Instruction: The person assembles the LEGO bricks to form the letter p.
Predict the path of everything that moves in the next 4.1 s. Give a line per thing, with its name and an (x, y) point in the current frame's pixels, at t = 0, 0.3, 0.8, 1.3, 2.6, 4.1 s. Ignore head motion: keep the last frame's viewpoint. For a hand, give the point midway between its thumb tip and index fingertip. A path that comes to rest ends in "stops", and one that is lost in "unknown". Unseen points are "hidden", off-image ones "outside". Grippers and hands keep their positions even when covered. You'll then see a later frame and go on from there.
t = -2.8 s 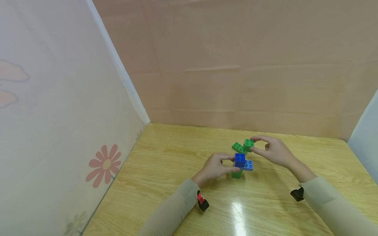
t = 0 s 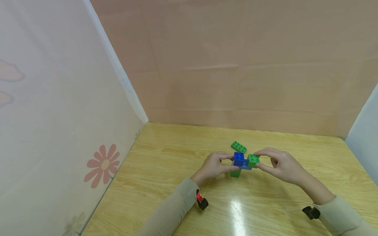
right hand: (261, 162) (261, 162) (261, 161) (260, 149) (252, 145) (245, 151)

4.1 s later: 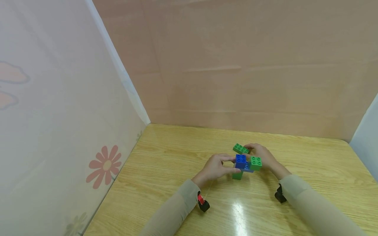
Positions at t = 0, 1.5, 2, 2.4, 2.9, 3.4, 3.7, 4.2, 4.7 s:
flat green 2x4 brick: (241, 149) (250, 145) (251, 147) (250, 151) (247, 156) stops
right hand: (247, 152) (257, 148) (259, 150) (258, 154) (256, 159) stops

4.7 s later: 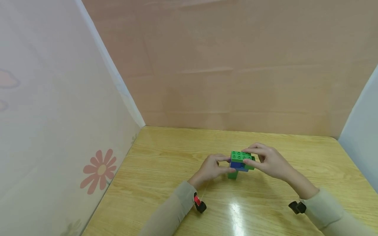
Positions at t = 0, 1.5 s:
green square brick: (250, 165) (246, 155)
flat green 2x4 brick: (241, 157) (237, 146)

